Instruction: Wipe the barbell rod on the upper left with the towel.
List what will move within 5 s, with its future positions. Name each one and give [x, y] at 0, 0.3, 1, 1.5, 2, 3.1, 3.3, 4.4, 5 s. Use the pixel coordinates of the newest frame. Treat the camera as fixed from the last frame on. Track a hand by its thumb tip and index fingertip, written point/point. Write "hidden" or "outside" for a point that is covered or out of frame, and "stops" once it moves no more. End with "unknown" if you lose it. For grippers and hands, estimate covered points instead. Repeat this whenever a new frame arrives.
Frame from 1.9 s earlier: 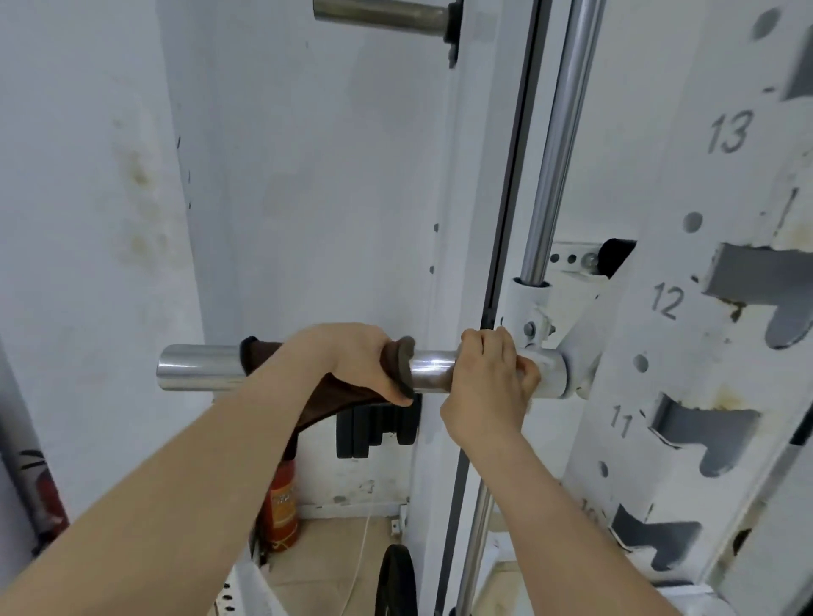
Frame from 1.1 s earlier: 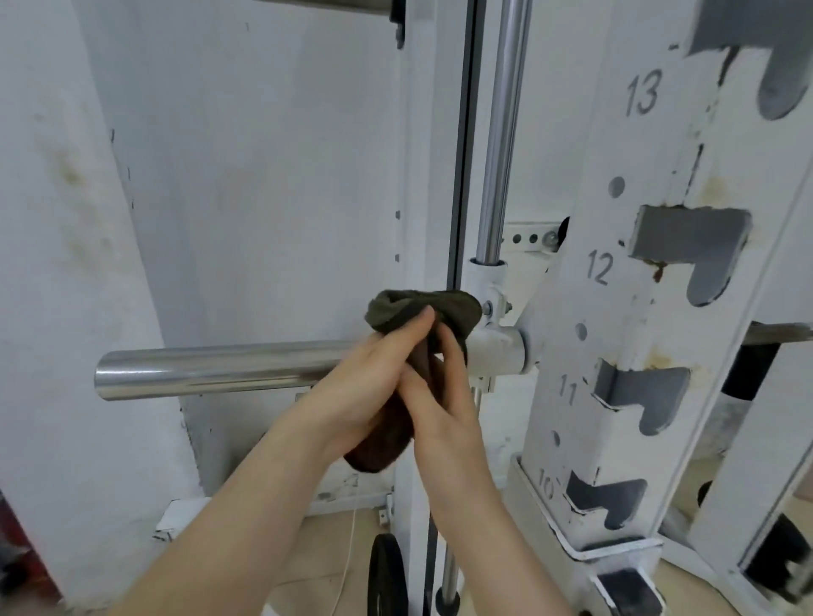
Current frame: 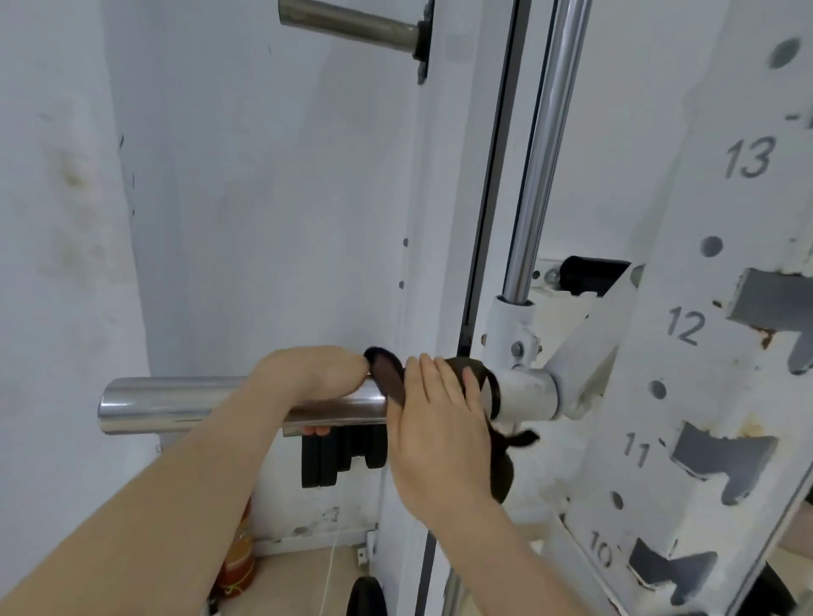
brown towel with black trim: [451, 400] [392, 387] [303, 422] [287, 431] [188, 411] [430, 385] [414, 416] [481, 435] [471, 441]
left hand: [361, 367]/[343, 405] [298, 352]/[262, 389] [223, 340]/[206, 376] [160, 365]/[175, 377] [109, 369]/[129, 403] [376, 379]/[353, 383] [370, 383]/[361, 376] [522, 382]/[517, 361] [512, 384]/[480, 378]
right hand: [401, 395]/[414, 389] [385, 345]/[390, 386] [303, 358]/[319, 394] [294, 362]/[318, 392] [170, 418]/[194, 370] [464, 408]/[451, 370] [440, 477]/[433, 410] [509, 430]/[500, 418] [489, 450]/[508, 423]

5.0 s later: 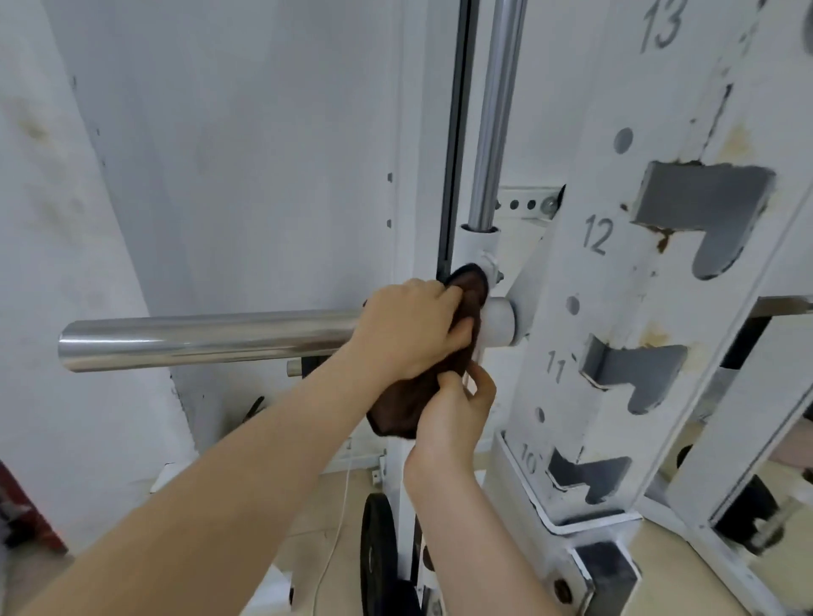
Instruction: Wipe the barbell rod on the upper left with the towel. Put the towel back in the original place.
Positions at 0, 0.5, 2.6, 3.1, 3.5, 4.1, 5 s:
brown towel with black trim: [426, 371] [453, 353] [481, 344] [340, 329] [288, 327] outside outside
left hand: [465, 315]/[437, 311] [478, 322]/[461, 319] [456, 352]/[463, 326] [324, 340]/[315, 296] [269, 357]/[269, 312] outside outside
right hand: [443, 379]/[463, 353] [442, 373]/[436, 360] [450, 395]/[468, 369] [362, 366]/[356, 345] [294, 364]/[289, 332] outside outside

